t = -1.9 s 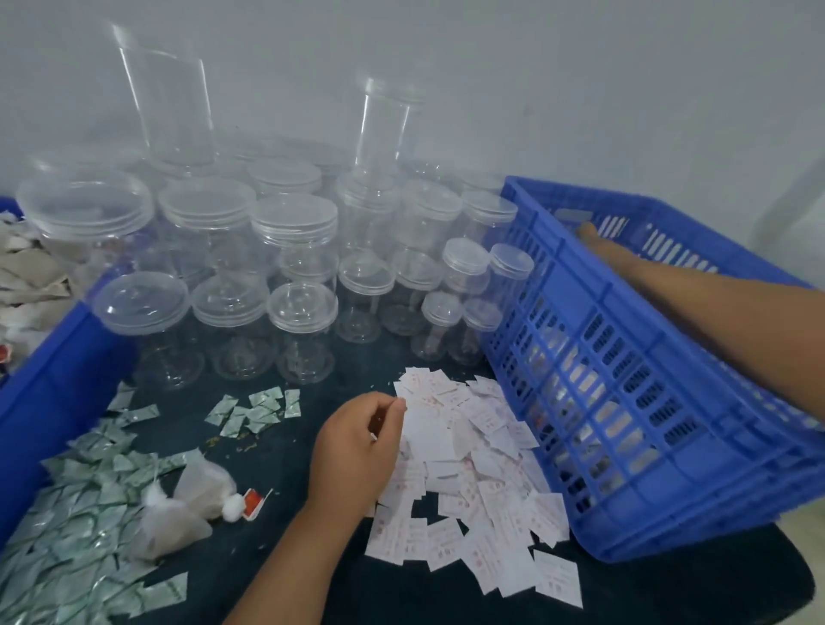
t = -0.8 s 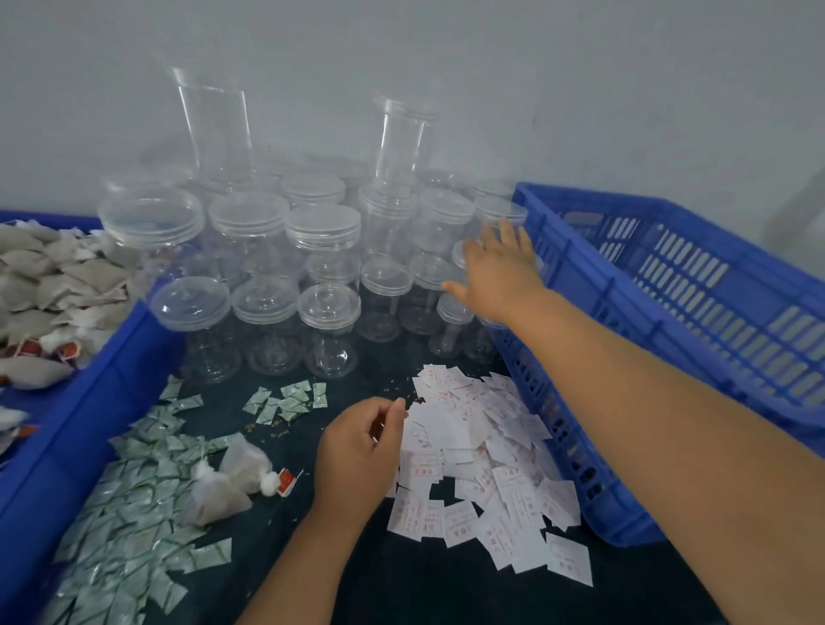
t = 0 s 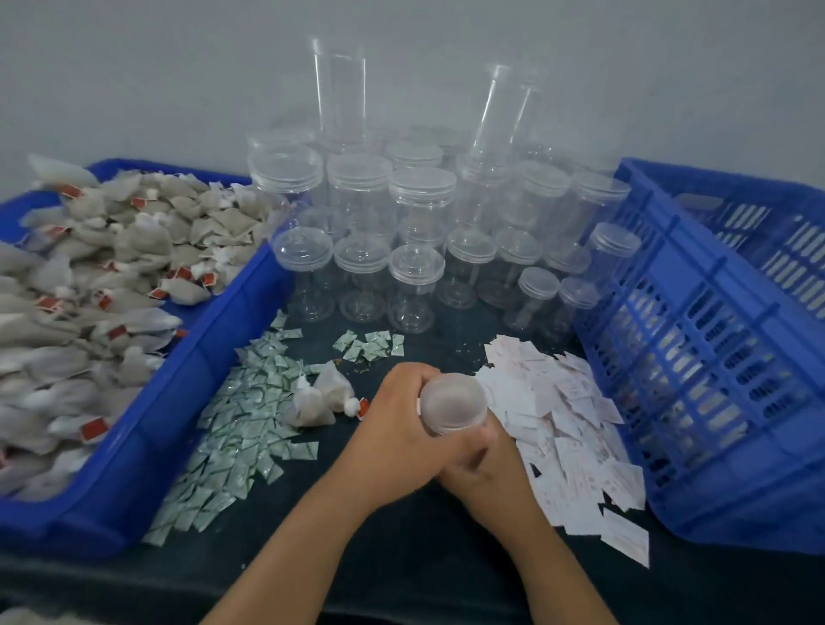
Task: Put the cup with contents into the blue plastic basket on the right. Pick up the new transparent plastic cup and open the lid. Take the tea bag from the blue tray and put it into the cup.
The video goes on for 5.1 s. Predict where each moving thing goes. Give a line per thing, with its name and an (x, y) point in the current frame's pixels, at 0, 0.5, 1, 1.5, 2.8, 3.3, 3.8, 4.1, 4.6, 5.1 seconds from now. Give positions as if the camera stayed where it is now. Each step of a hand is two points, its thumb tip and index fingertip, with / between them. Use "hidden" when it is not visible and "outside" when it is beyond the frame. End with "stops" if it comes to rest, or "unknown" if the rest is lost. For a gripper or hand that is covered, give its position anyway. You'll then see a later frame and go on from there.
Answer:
clear plastic cup: (458, 432) (442, 430) (472, 419) (460, 433) (464, 426) (433, 444) (451, 433) (458, 429) (456, 435) (448, 442)
round clear lid: (452, 401) (421, 414) (392, 435) (396, 449) stops
bunch of red-tagged tea bags: hidden hidden hidden hidden (177, 218) (431, 299) (451, 356) (435, 363) (457, 392) (450, 419)
left hand: (489, 431)/(452, 374) (451, 419)/(419, 388) (377, 402)/(396, 408) (397, 370)/(382, 366) (152, 128)/(163, 160) (414, 218)/(418, 240) (443, 293)/(461, 312) (454, 355)/(440, 328) (461, 377)/(453, 361) (475, 404)/(435, 399)
right hand: (422, 450)/(436, 395) (434, 432)/(463, 399) (435, 434)/(484, 394) (422, 462)/(457, 415) (424, 455)/(456, 415) (406, 478)/(432, 429) (426, 457)/(453, 422) (429, 457)/(458, 418) (427, 456)/(462, 417) (418, 458)/(450, 418)

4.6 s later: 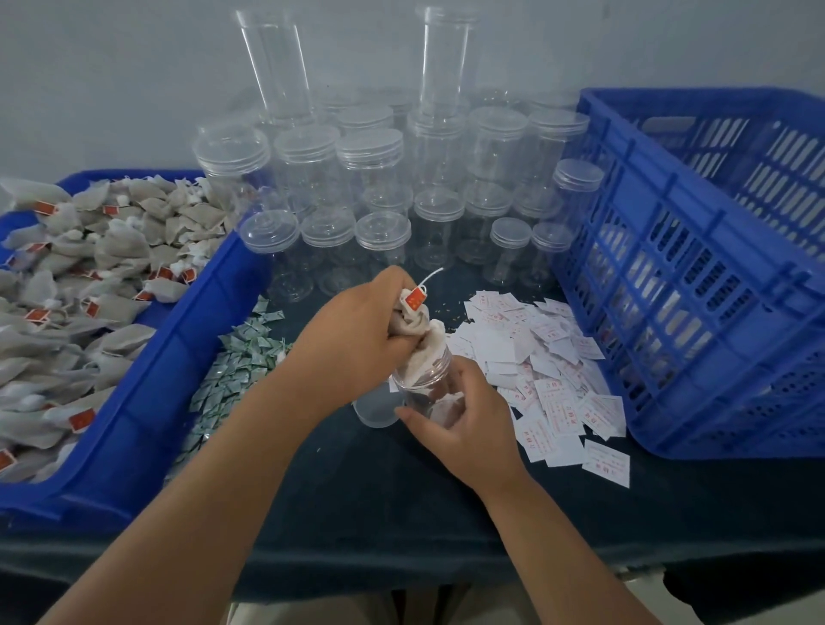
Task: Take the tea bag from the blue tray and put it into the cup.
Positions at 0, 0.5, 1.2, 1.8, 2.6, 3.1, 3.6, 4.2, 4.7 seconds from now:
clear plastic cup: (429, 385) (425, 394) (424, 377) (427, 382) (415, 386) (416, 385) (417, 400) (473, 353) (457, 358)
bunch of red-tagged tea bags: (418, 341) (416, 368) (419, 336) (424, 372) (417, 391) (419, 389) (421, 402) (473, 360) (458, 367)
small green sachet: (297, 420) (297, 420) (297, 420) (297, 420) (297, 420) (301, 402) (407, 378) (438, 358) (463, 343)
white label paper: hidden hidden hidden hidden hidden hidden hidden (416, 351) (397, 327)
left hand: (422, 328)/(408, 312) (437, 350)/(400, 352) (400, 295)/(388, 295) (420, 347)/(410, 333) (301, 408)/(290, 380) (295, 404)/(287, 401) (404, 380)/(414, 377) (417, 379)/(397, 353) (393, 312)/(396, 329)
right hand: (400, 406)/(432, 367) (392, 410)/(424, 371) (400, 403)/(431, 367) (393, 409)/(429, 370) (389, 420)/(417, 378) (390, 419)/(417, 378) (382, 428)/(411, 376) (440, 365)/(467, 356) (427, 373)/(457, 352)

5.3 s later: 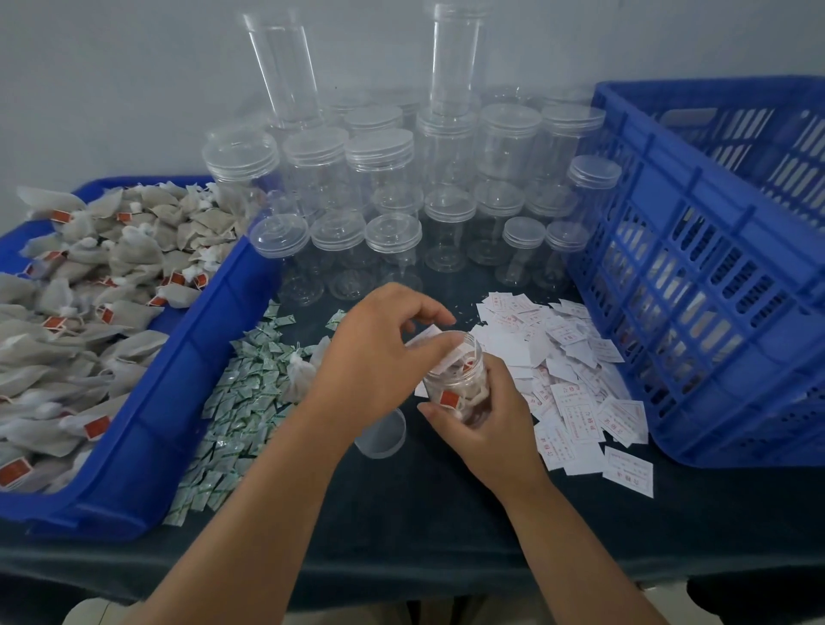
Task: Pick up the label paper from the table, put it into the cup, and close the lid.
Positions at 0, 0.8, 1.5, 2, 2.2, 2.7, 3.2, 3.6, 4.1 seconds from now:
clear plastic cup: (456, 376) (456, 379) (443, 393) (441, 407) (444, 411) (443, 414) (440, 420) (438, 407) (450, 408)
round clear lid: (380, 433) (372, 396) (365, 366) (430, 391) (431, 387) (426, 380) (424, 391) (433, 382) (444, 376)
bunch of red-tagged tea bags: (458, 387) (458, 393) (446, 408) (437, 396) (438, 394) hidden hidden hidden hidden
white label paper: (440, 348) (452, 356) (434, 374) (430, 379) (429, 382) (426, 387) (424, 396) (433, 389) hidden
left hand: (459, 332)/(449, 332) (408, 332)/(444, 345) (379, 344)/(382, 330) (483, 413)/(456, 354) (488, 401)/(468, 370) (474, 392)/(446, 347) (471, 411)/(433, 341) (483, 419)/(436, 329) (491, 400)/(459, 340)
right hand: (423, 401)/(455, 358) (421, 406)/(456, 357) (413, 422)/(435, 363) (409, 434)/(424, 401) (410, 436)/(422, 402) (413, 441)/(427, 414) (410, 448)/(413, 409) (411, 428)/(424, 373) (423, 437)/(412, 393)

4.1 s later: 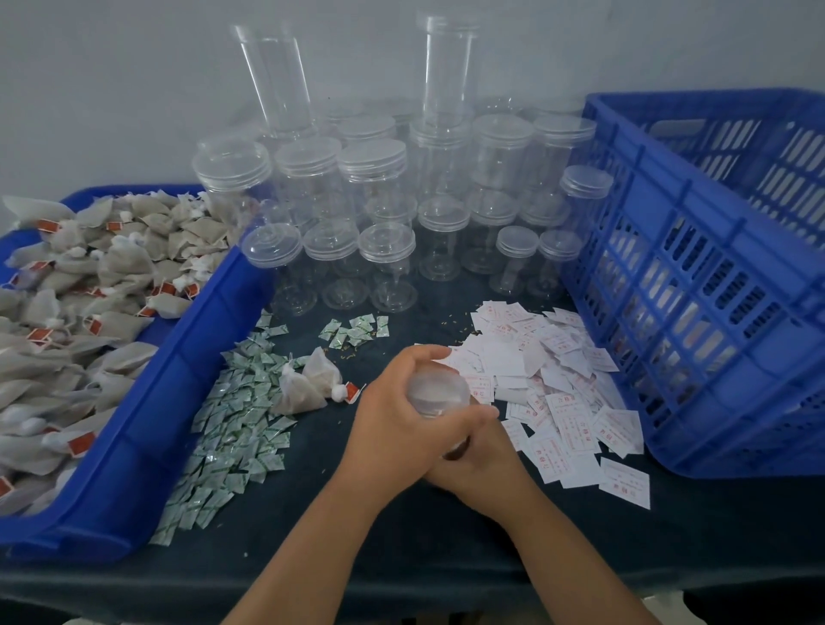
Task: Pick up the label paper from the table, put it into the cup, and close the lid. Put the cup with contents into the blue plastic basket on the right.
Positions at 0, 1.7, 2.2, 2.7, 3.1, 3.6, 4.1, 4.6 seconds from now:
clear plastic cup: (445, 420) (766, 101) hidden hidden hidden hidden hidden hidden
round clear lid: (437, 390) (819, 46) hidden hidden hidden hidden hidden hidden
clear plastic cup: (512, 264) (512, 264) (512, 264) (512, 264) (512, 264) (496, 263) (477, 262) (423, 404)
round clear lid: (517, 241) (517, 241) (517, 241) (517, 241) (517, 241) (493, 242) (464, 242) (406, 378)
left hand: (485, 414)/(453, 353) (559, 363)/(559, 372) (545, 342)/(545, 355) (537, 340)/(536, 360) (511, 330)/(509, 362) (392, 355)/(366, 391) (387, 352)/(372, 385) (421, 393)/(409, 355)
right hand: (417, 450)/(406, 406) (724, 113)/(786, 44) unknown

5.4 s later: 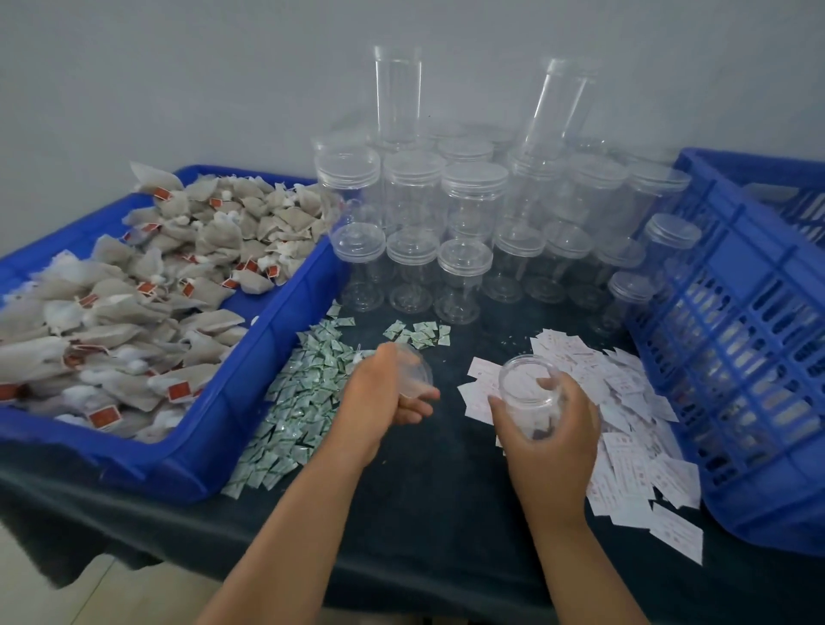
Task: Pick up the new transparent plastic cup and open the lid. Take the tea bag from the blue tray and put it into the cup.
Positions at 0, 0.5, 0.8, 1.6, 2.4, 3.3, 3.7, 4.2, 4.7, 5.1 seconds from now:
clear plastic cup: (532, 399) (513, 412) (507, 413) (488, 412) (488, 425) (488, 420) (488, 418) (485, 416) (485, 415) (495, 423)
round clear lid: (410, 374) (434, 416) stops
pair of red-tagged tea bags: (372, 376) (372, 376) (372, 376) (422, 330) (490, 420) (490, 425) (490, 421) (488, 421) (486, 420) (496, 434)
red-tagged tea bag: hidden hidden hidden hidden hidden hidden hidden hidden (234, 232) (493, 385)
left hand: (397, 357)/(421, 371) (433, 339)/(410, 354) (334, 308)/(340, 314) (424, 310)/(401, 321) (483, 403)/(460, 419) (244, 321)/(253, 314) (246, 270)/(244, 283) (244, 327)/(214, 313) (284, 261)/(228, 265) (491, 386)/(492, 362)
right hand: (492, 399)/(547, 374) (477, 421)/(512, 381) (470, 422)/(501, 389) (450, 437)/(479, 395) (451, 434)/(480, 405) (453, 444)/(476, 400) (453, 443)/(473, 403) (450, 441)/(473, 404) (457, 436)/(479, 398) (462, 430)/(486, 400)

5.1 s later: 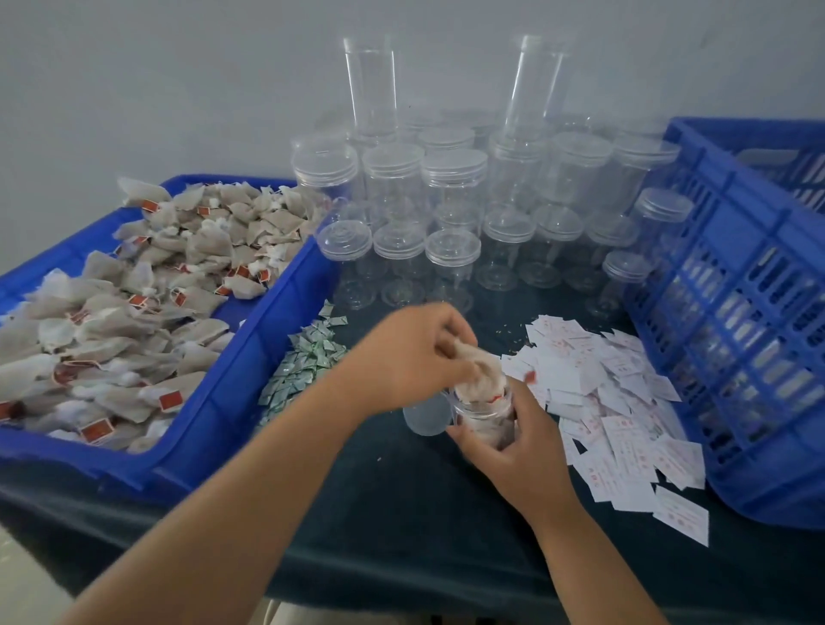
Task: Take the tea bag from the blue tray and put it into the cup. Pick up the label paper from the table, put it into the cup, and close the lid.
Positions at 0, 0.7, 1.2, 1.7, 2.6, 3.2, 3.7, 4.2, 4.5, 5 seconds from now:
clear plastic cup: (486, 414) (484, 407) (480, 405) (493, 401) (522, 384) (505, 392) (495, 397) (511, 387) (487, 403) (498, 408)
round clear lid: (428, 412) (428, 412) (428, 412) (428, 412) (428, 412) (428, 412) (447, 415) (462, 442) (433, 369) (486, 386)
pair of red-tagged tea bags: (487, 424) (489, 423) (485, 420) (498, 420) (525, 403) (509, 412) (500, 421) (514, 410) (492, 426) hidden
red-tagged tea bag: (480, 375) (479, 393) (476, 391) (490, 387) (520, 371) (501, 374) (487, 381) hidden hidden hidden
small green sachet: (375, 369) (375, 369) (380, 352) (496, 408) (523, 392) hidden hidden hidden hidden hidden
white label paper: (481, 359) (481, 359) (481, 359) (481, 359) (482, 323) (506, 388) (497, 395) (511, 383) (486, 400) hidden
left hand: (478, 376)/(477, 352) (390, 329)/(394, 332) (390, 343)/(393, 352) (474, 331)/(479, 344) (474, 310)/(478, 307) (502, 335)/(491, 324) (429, 402)/(414, 410) (463, 412)/(446, 414) (435, 354)/(435, 335) (533, 403)/(514, 359)
right hand: (452, 422)/(476, 390) (450, 427)/(477, 378) (450, 426)/(476, 382) (457, 414)/(490, 375) (490, 388)/(522, 360) (472, 404)/(507, 363) (465, 416)/(493, 370) (481, 399)/(510, 361) (456, 423)/(486, 375) (458, 425)/(484, 384)

